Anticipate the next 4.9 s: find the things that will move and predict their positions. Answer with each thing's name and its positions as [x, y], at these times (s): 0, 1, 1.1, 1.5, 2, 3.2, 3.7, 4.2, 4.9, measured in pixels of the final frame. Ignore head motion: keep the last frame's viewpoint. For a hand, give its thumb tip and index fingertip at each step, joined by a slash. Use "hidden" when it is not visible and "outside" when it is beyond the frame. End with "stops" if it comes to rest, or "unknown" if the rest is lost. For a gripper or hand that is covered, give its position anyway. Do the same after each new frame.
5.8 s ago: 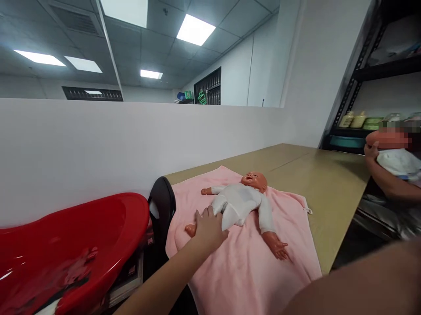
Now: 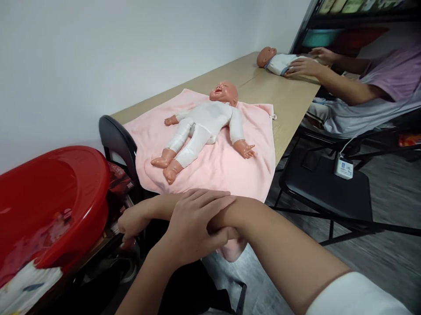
left hand: [233, 225]/[235, 198] [36, 289]/outside unknown

